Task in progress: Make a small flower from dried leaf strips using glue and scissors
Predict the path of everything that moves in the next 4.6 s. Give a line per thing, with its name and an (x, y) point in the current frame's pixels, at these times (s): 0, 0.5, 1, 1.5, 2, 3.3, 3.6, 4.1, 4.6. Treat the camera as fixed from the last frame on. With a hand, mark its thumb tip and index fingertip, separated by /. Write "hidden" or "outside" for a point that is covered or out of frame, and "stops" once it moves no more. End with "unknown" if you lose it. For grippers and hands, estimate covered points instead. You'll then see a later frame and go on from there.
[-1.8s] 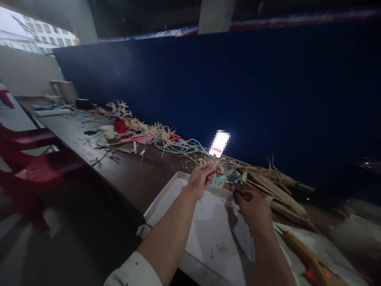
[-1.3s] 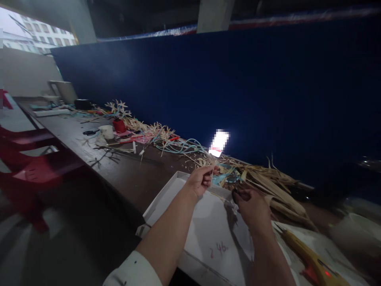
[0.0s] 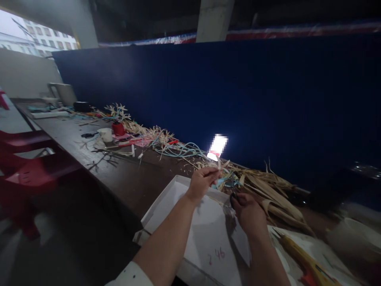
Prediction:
small dried leaf flower: (219, 168) (227, 179) (228, 179) (225, 178) (221, 173) (224, 176) (228, 181) (231, 185) (230, 187)
left hand: (221, 171)/(222, 171) (222, 177)/(225, 175) (225, 179)/(227, 176) (223, 176)/(225, 173) (222, 175)/(222, 173) (225, 179)/(226, 177) (226, 179)/(228, 177) (231, 186)/(233, 183) (230, 186)/(233, 186)
right hand: (234, 197)/(236, 195) (236, 195)/(237, 194) (235, 195)/(237, 194) (235, 195)/(237, 194) (239, 195)/(240, 192) (238, 194)/(239, 190) (243, 186)/(235, 185) (234, 189)/(233, 192) (233, 190)/(232, 193)

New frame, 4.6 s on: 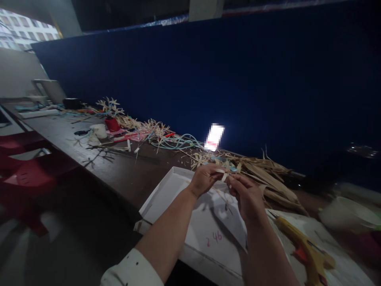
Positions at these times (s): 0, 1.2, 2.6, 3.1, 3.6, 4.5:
small dried leaf flower: (226, 175) (227, 177) (229, 178) (228, 170) (226, 169) (232, 166)
left hand: (226, 174)/(229, 173) (226, 177)/(229, 173) (224, 178)/(229, 176) (225, 171)/(224, 170) (225, 175)/(224, 174) (223, 166)/(225, 166)
right hand: (228, 177)/(228, 180) (230, 179)/(230, 183) (233, 178)/(235, 183) (228, 175)/(229, 171) (226, 175)/(227, 172) (234, 172)/(235, 169)

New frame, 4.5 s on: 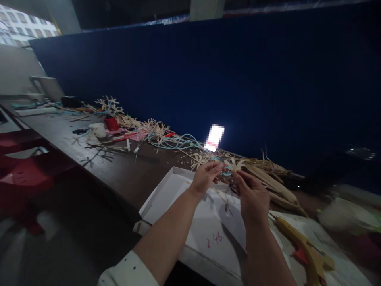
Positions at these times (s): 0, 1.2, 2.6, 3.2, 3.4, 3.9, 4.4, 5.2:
small dried leaf flower: (233, 167) (230, 171) (231, 170) (227, 170) (226, 170) (226, 172) stops
left hand: (224, 167)/(226, 166) (227, 169)/(223, 173) (221, 162)/(223, 170) (225, 168)/(222, 172) (224, 168)/(222, 172) (223, 168)/(219, 173) stops
right hand: (235, 173)/(236, 170) (226, 176)/(228, 175) (226, 174)/(228, 174) (222, 177)/(223, 175) stops

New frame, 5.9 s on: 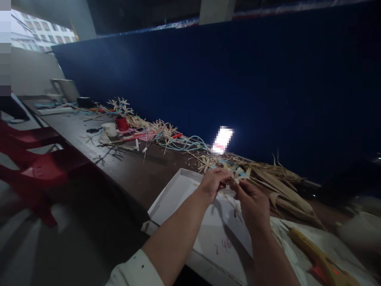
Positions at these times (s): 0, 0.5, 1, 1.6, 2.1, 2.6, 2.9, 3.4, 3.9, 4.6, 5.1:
small dried leaf flower: (236, 178) (235, 178) (236, 179) (237, 178) (243, 176) (246, 179) (245, 180) (247, 177) (244, 173) (241, 171) (241, 174)
left hand: (234, 172)/(230, 176) (234, 172)/(229, 177) (235, 174)/(230, 178) (234, 171)/(231, 176) (233, 167)/(238, 171) (244, 185)/(247, 182) (242, 182)/(245, 181) (240, 180)/(241, 186) (236, 177)/(238, 177) stops

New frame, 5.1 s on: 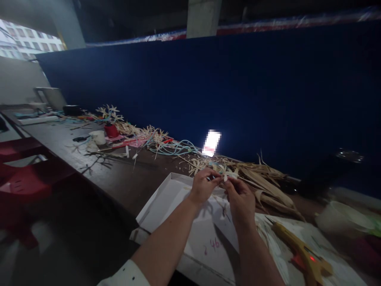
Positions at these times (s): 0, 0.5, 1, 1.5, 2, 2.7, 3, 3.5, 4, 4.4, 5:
left hand: (223, 177)/(221, 177) (221, 177)/(222, 177) (224, 176)/(220, 176) (225, 176)/(221, 175) (224, 179)/(223, 181) (225, 180)/(224, 181) (225, 180)/(224, 181) (228, 182)/(228, 182) (210, 164)/(218, 167) (218, 171)/(215, 176) (219, 173)/(215, 177)
right hand: (226, 179)/(226, 178) (225, 181)/(225, 178) (219, 182)/(218, 180) (221, 182)/(219, 182) (223, 183)/(221, 179) (227, 185)/(223, 182) (223, 186)/(223, 175) (227, 179)/(229, 171) (229, 179)/(227, 177) (221, 182)/(221, 177) (223, 182)/(223, 182)

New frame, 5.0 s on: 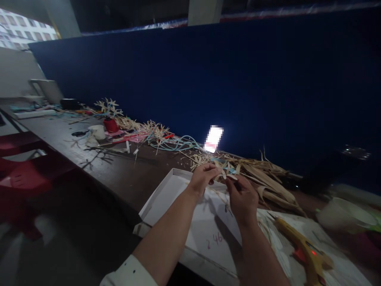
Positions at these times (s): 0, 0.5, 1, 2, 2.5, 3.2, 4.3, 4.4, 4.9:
small dried leaf flower: (224, 172) (227, 173) (231, 173) (221, 176) (223, 176) (222, 175) (224, 180) stops
left hand: (223, 169)/(218, 173) (223, 169)/(216, 173) (223, 170)/(217, 175) (220, 168)/(218, 169) (217, 162)/(219, 169) (221, 167)/(218, 171) (223, 168)/(219, 174) (223, 169)/(219, 174) (225, 171)/(221, 175)
right hand: (227, 177)/(226, 178) (228, 176)/(228, 176) (229, 176)/(229, 176) (223, 179)/(221, 179) (224, 179)/(221, 181) (222, 178)/(221, 184) (220, 179)/(221, 188) (220, 179)/(220, 187) (221, 182)/(220, 183)

